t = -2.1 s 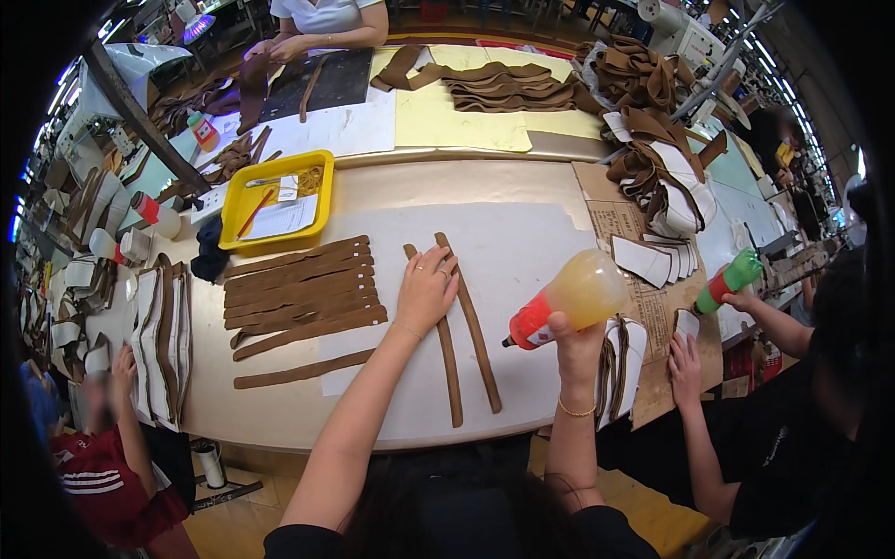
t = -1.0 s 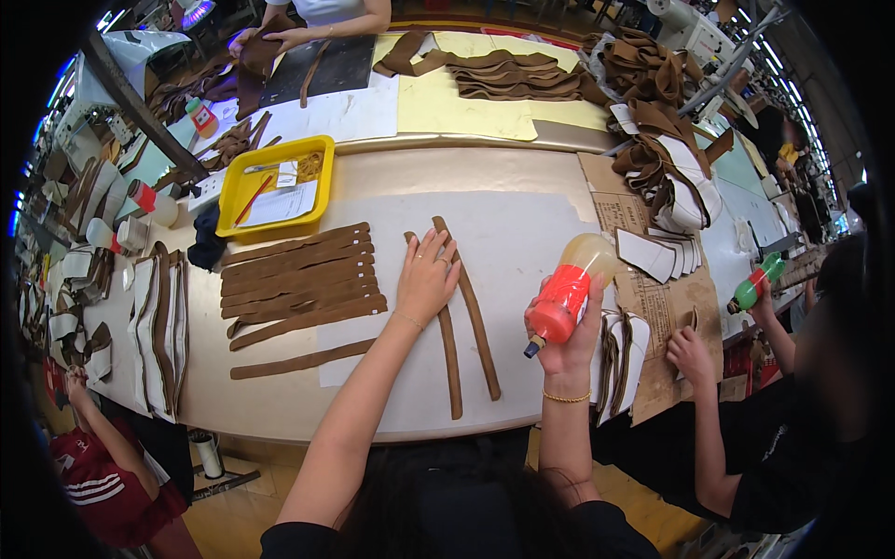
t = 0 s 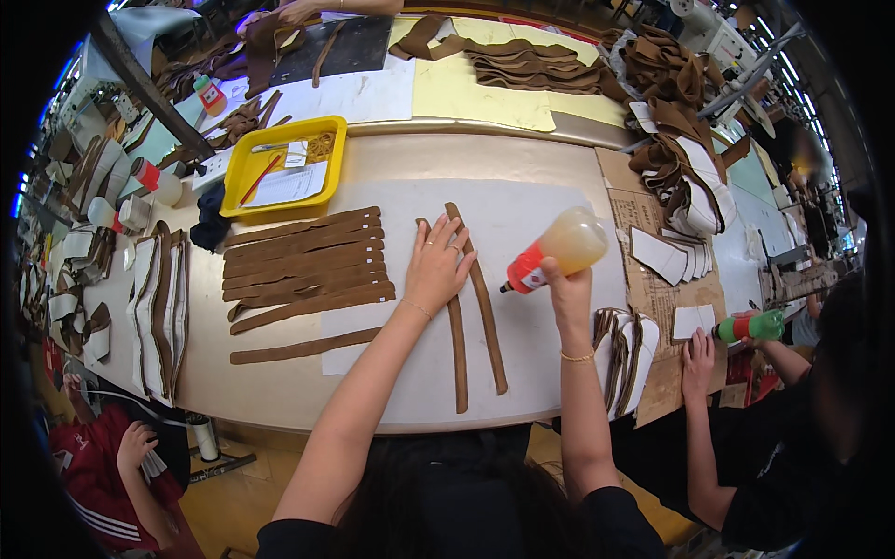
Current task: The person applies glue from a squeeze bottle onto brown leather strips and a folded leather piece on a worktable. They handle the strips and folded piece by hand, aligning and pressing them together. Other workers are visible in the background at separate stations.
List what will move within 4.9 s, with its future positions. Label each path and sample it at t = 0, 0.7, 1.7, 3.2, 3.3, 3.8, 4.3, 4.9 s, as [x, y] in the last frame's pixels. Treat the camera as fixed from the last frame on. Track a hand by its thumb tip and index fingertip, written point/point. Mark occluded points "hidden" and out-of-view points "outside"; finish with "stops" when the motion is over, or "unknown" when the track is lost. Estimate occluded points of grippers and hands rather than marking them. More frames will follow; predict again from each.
glue squeeze bottle with red label: [555, 252] [509, 245] [515, 294] [612, 285] [601, 251] [481, 157] [456, 160] [477, 160]
right hand: [547, 256]/[546, 245] [483, 252]/[500, 244] [491, 303]/[508, 291] [653, 290]/[596, 267] [631, 258]/[588, 233] [456, 172]/[472, 163] [433, 182]/[450, 166] [451, 175]/[471, 164]

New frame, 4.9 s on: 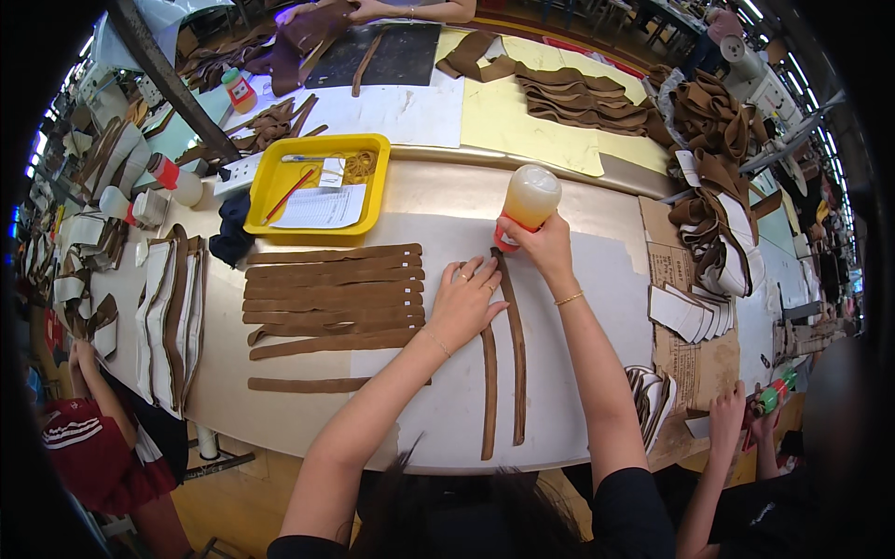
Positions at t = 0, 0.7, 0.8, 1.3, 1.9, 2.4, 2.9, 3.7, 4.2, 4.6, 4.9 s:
glue squeeze bottle with red label: [527, 205] [534, 241] [534, 248] [544, 279] [611, 318] [594, 328] [591, 327] stops
left hand: [504, 303]/[497, 272] [500, 304]/[497, 270] [499, 303]/[497, 270] [500, 301]/[496, 269] [490, 272]/[487, 240] [490, 276]/[484, 239] [487, 272]/[485, 239] [488, 273]/[484, 246] [484, 276]/[485, 243] [490, 275]/[498, 220] [489, 275]/[498, 218]
right hand: [500, 220]/[519, 207] [509, 254]/[526, 242] [510, 261]/[526, 249] [519, 293]/[533, 283] [638, 308]/[591, 310] [619, 324]/[577, 322] [615, 321]/[576, 318] stops

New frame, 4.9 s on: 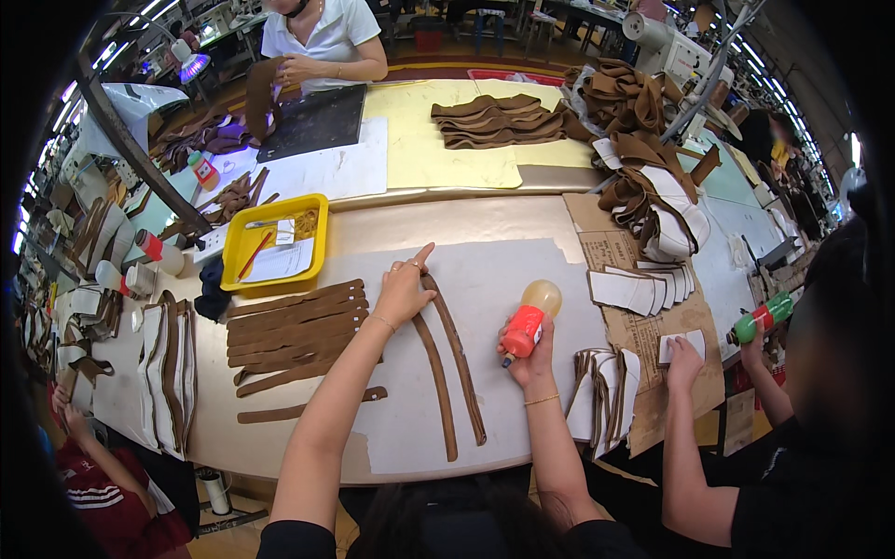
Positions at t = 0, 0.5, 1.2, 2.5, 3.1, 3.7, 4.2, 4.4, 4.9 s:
glue squeeze bottle with red label: [530, 320] [531, 321] [532, 326] [527, 326] [527, 319] [474, 315] [450, 306] [451, 310] [463, 324]
brown leather strip: [459, 354] [450, 336] [383, 234] [379, 231] [379, 221] stops
left hand: [433, 296]/[430, 244] [421, 270]/[423, 212] [350, 175]/[337, 135] [353, 178]/[352, 140] [418, 325]/[419, 298] [428, 342]/[425, 309] [428, 343]/[424, 309] unknown
right hand: [552, 310]/[514, 315] [552, 311]/[516, 315] [558, 321]/[516, 324] [550, 320]/[511, 324] [546, 309]/[512, 312] [452, 326]/[461, 318] [427, 319]/[444, 309] [429, 323]/[443, 313] [451, 324]/[458, 321]

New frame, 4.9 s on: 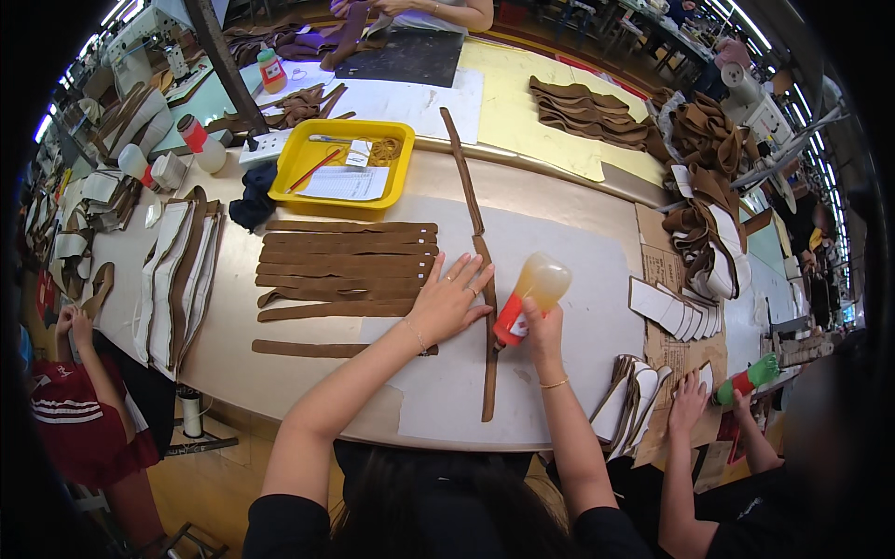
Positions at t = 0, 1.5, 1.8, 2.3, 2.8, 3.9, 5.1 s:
glue squeeze bottle with red label: [530, 299] [532, 283] [530, 298] [524, 321] [524, 355] [622, 361] [543, 200]
left hand: [486, 309]/[491, 268] [484, 358]/[489, 323] [484, 359]/[490, 322] [482, 360]/[490, 322] [481, 372]/[490, 320] [484, 360]/[494, 313] [486, 274]/[503, 257]
right hand: [522, 296]/[521, 294] [511, 286]/[518, 283] [510, 299]/[515, 298] [505, 326]/[511, 319] [503, 363]/[512, 348] [655, 369]/[608, 341] [528, 196]/[534, 201]

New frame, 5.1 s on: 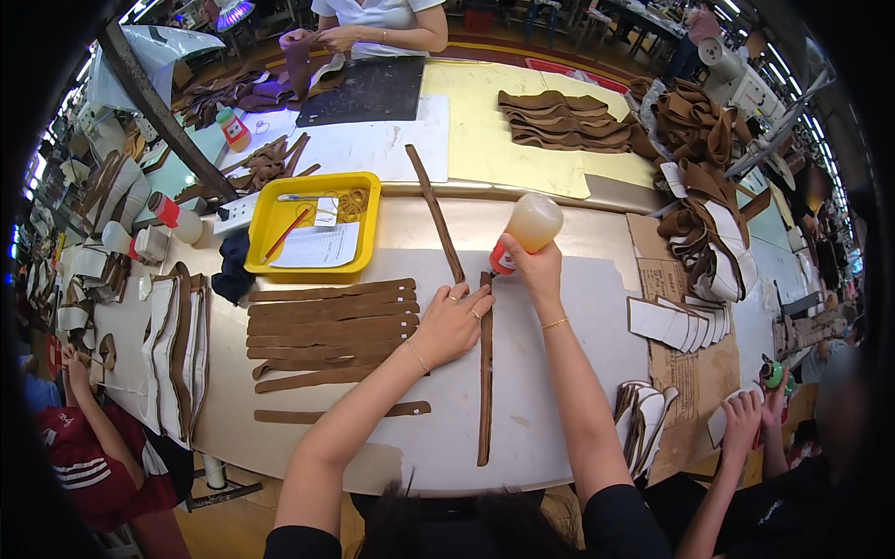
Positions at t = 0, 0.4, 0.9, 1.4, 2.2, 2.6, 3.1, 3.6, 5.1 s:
glue squeeze bottle with red label: [524, 233] [499, 230] [524, 233] [521, 238] [526, 236] [519, 250] [516, 270] [518, 296] [562, 332]
left hand: [474, 320]/[489, 299] [488, 320]/[490, 300] [486, 321]/[487, 299] [482, 322]/[486, 287] [481, 324]/[481, 283] [482, 325]/[481, 282] [483, 324]/[484, 282] [481, 323]/[481, 284] [481, 284]/[481, 269]
right hand: [506, 234]/[516, 234] [474, 243]/[493, 231] [503, 233]/[516, 233] [500, 237]/[514, 238] [509, 233]/[521, 235] [499, 249]/[512, 249] [497, 269]/[510, 270] [499, 297]/[509, 298] [582, 329]/[548, 322]

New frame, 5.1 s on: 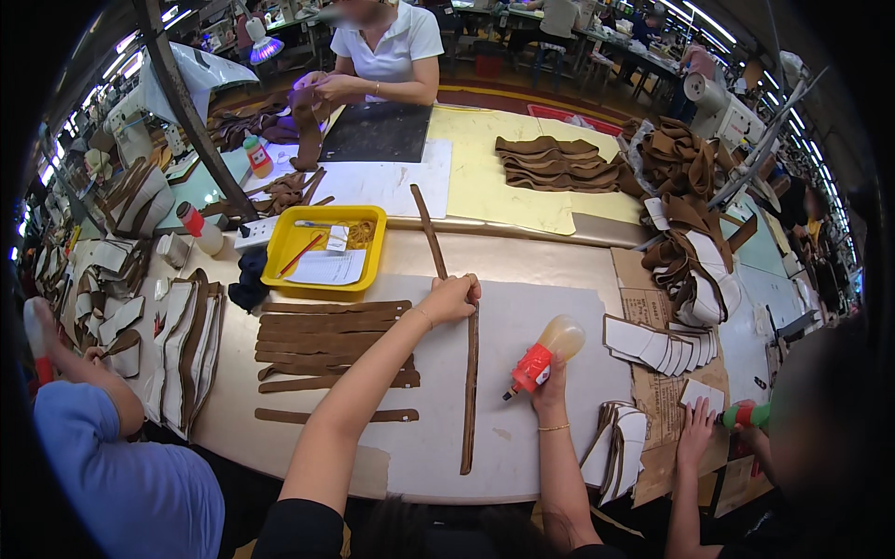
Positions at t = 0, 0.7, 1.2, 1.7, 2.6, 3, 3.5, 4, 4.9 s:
glue squeeze bottle with red label: [545, 355] [547, 358] [547, 357] [551, 354] [555, 362] [554, 364] [563, 360] [566, 342] [564, 341]
brown leather strip: [471, 377] [472, 386] [475, 379] [476, 380] [421, 265] [418, 255] stops
left hand: [473, 311]/[473, 298] [468, 316]/[473, 296] [473, 312]/[475, 299] [470, 306]/[477, 281] [403, 205]/[401, 179] [401, 195]/[395, 170] [411, 189]/[402, 184] [393, 231]/[386, 245] [436, 298]/[418, 295]
right hand: [563, 351]/[534, 347] [563, 356]/[533, 349] [565, 353]/[538, 348] [572, 350]/[544, 344] [576, 360]/[543, 353] [574, 366]/[545, 356] [583, 356]/[553, 348] [584, 335]/[557, 330] [585, 334]/[558, 328]

